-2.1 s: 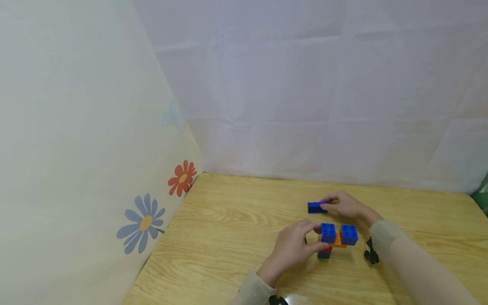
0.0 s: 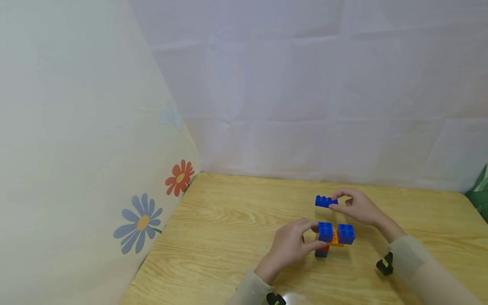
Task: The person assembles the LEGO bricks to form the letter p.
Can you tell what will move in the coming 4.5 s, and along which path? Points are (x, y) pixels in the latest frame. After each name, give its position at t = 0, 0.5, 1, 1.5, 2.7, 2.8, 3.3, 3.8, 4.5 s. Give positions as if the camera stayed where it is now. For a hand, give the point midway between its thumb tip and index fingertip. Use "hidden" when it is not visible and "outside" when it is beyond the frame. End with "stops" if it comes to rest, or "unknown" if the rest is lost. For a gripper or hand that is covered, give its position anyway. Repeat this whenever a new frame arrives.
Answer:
long blue LEGO brick: (326, 202) (330, 205) (334, 216) (334, 224) (334, 226) (334, 226) (333, 226) (335, 224) (334, 213)
right hand: (312, 203) (318, 208) (323, 218) (325, 227) (321, 225) (321, 225) (319, 226) (323, 222) (329, 217)

